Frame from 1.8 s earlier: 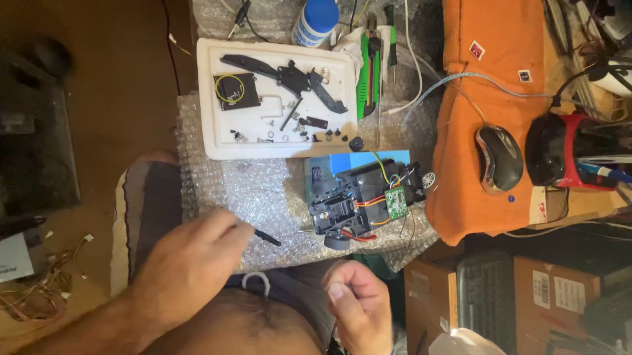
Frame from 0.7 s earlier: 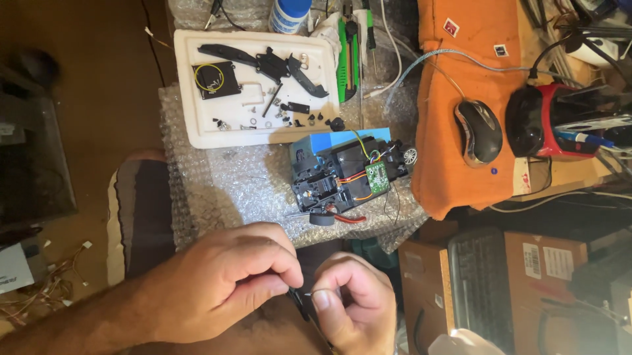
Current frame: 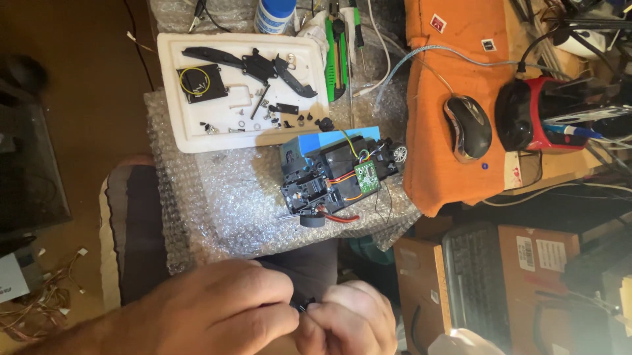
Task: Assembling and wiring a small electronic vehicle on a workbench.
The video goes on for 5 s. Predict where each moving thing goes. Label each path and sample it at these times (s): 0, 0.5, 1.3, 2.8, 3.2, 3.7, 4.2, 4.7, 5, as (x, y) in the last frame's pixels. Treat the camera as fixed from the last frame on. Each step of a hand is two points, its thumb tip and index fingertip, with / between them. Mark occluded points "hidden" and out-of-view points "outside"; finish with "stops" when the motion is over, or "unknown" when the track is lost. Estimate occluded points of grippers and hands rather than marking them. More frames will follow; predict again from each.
black plastic link bar: (300, 308) (308, 314) (308, 315) (313, 315) (310, 314) (305, 309) (313, 316) stops
thin bent metal wire: (304, 309) (314, 316) (312, 315) (318, 314) (314, 316) (310, 313) (313, 320) stops
left hand: (280, 341)/(293, 321) (294, 343)/(282, 329) (288, 332)/(283, 336) (293, 338)/(274, 331) (288, 347)/(277, 329) (299, 341)/(287, 324) (291, 342)/(281, 325) (294, 342)/(282, 325) (296, 332)/(282, 323)
right hand: (306, 308)/(311, 310) (312, 322)/(326, 316) (314, 326)/(323, 316) (323, 319)/(331, 315) (317, 317)/(325, 313) (316, 320)/(323, 314) (317, 322)/(326, 317) (320, 320)/(326, 314) (325, 319)/(329, 312)

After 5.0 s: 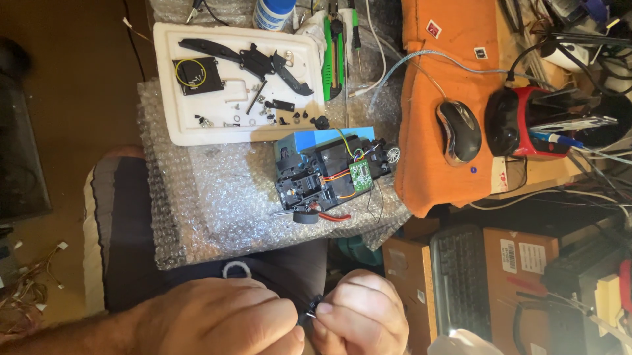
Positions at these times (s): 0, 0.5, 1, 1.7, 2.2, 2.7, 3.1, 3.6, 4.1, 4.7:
black plastic link bar: (309, 311) (306, 304) (298, 301) (297, 315) (284, 284) (286, 254) (284, 252) (268, 260) (266, 252) (266, 259)
thin bent metal wire: (311, 315) (306, 310) (298, 305) (298, 305) (296, 281) (292, 263) (289, 260) (278, 264) (273, 254) (277, 262)
left hand: (290, 330)/(277, 321) (298, 336)/(288, 320) (302, 335)/(292, 322) (284, 307)/(279, 306) (280, 279)/(269, 289) (275, 262)/(264, 272) (274, 260)/(265, 269) (263, 261)/(250, 272) (260, 252)/(257, 259) (256, 253)/(244, 265)
right hand: (319, 317)/(323, 311) (311, 318)/(317, 306) (303, 317)/(307, 302) (302, 320)/(305, 302) (287, 288)/(294, 282) (285, 275)/(297, 255) (285, 272)/(296, 254) (271, 273)/(281, 264) (266, 259)/(276, 260) (262, 263)/(272, 264)

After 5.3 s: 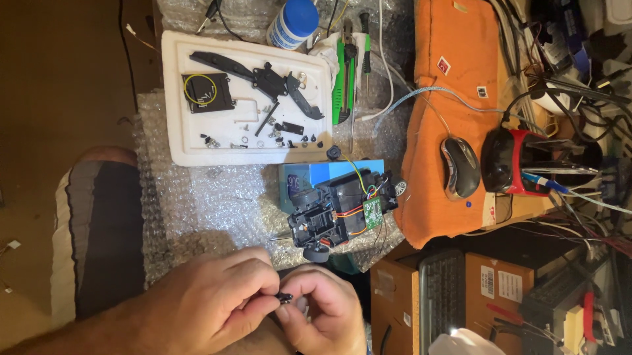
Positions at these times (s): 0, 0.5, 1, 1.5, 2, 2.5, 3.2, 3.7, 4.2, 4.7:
black plastic link bar: (281, 297) (287, 289) (289, 276) (300, 301) (296, 326) (291, 304) (294, 279) (296, 272) (297, 279) (293, 278)
thin bent metal wire: (289, 298) (292, 295) (295, 296) (300, 298) (294, 319) (296, 310) (302, 294) (306, 289) (307, 298) (298, 296)
left hand: (273, 299)/(266, 300) (278, 293)/(269, 298) (284, 285)/(273, 296) (289, 304)/(284, 310) (287, 323)/(278, 319) (286, 307)/(277, 310) (290, 289)/(274, 302) (295, 284)/(282, 304) (290, 290)/(276, 306) (287, 288)/(266, 302)
right hand: (274, 303)/(282, 303) (284, 305)/(290, 294) (292, 305)/(294, 288) (312, 288)/(294, 299) (307, 313)/(296, 315) (298, 324)/(292, 304) (303, 302)/(307, 290) (307, 297)/(311, 285) (304, 301)/(309, 289) (295, 300)/(302, 290)

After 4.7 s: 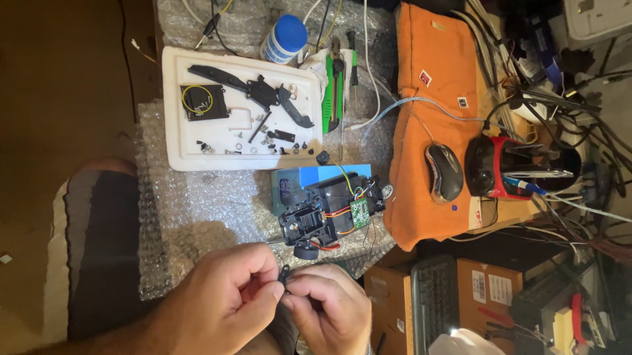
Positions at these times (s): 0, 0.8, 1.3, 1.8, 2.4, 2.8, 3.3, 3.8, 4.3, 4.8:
black plastic link bar: (283, 276) (281, 276) (281, 277) (282, 298) (280, 310) stops
left hand: (277, 286)/(257, 298) (271, 286)/(256, 295) (270, 287)/(255, 297) (272, 303)/(263, 309) (273, 311)/(262, 317) (274, 315)/(265, 319) (274, 311)/(260, 321) stops
right hand: (284, 295)/(291, 287) (282, 296)/(288, 283) (282, 294)/(289, 282) (284, 303)/(287, 296) (278, 318)/(283, 308) stops

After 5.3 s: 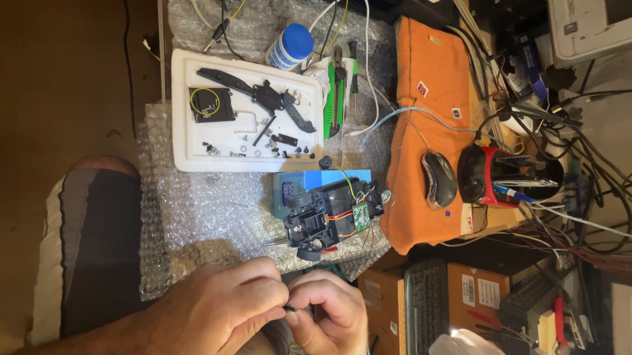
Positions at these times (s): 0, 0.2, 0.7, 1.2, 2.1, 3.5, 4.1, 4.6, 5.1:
black plastic link bar: (288, 309) (288, 308) (289, 307) (288, 306) (277, 296) (231, 237) stops
thin bent metal wire: hidden hidden hidden hidden (289, 293) (302, 288) (301, 281) (311, 283) (301, 284)
left hand: (282, 309)/(266, 316) (282, 308)/(265, 314) (280, 308)/(268, 311) (280, 310)/(275, 308) (266, 293)/(274, 292) (286, 284)/(278, 298) (284, 283)/(279, 292) (287, 279)/(280, 292) (287, 284)/(281, 294)
right hand: (287, 314)/(288, 307) (287, 312)/(288, 306) (285, 313)/(289, 305) (287, 312)/(290, 304) (295, 295)/(297, 293) (301, 292)/(303, 292) (303, 286)/(308, 275) (305, 288)/(313, 278) (302, 283)/(309, 286)

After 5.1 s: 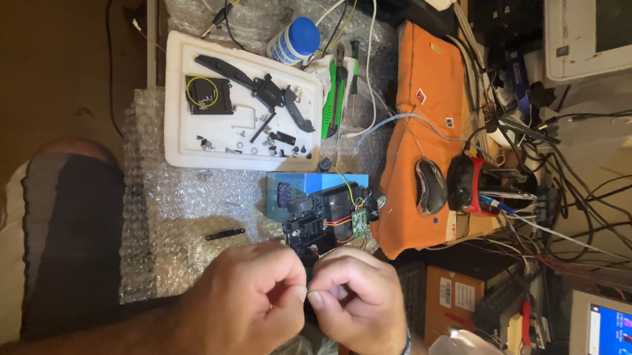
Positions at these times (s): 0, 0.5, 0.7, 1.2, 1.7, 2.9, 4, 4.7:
thin bent metal wire: (307, 290) (327, 249) (322, 235) (313, 231) (311, 234) (320, 247) (312, 253) (312, 261)
left hand: (291, 289)/(286, 299) (268, 251)/(267, 257) (273, 237)/(273, 245) (291, 240)/(287, 246) (295, 243)/(287, 252) (298, 246)/(293, 253) (291, 252)/(287, 262) (295, 267)/(291, 277)
right hand: (311, 290)/(315, 292) (335, 247)/(338, 257) (333, 236)/(332, 244) (321, 235)/(323, 241) (319, 238)/(323, 240) (328, 256)/(329, 257) (318, 253)/(319, 249) (318, 285)/(319, 263)

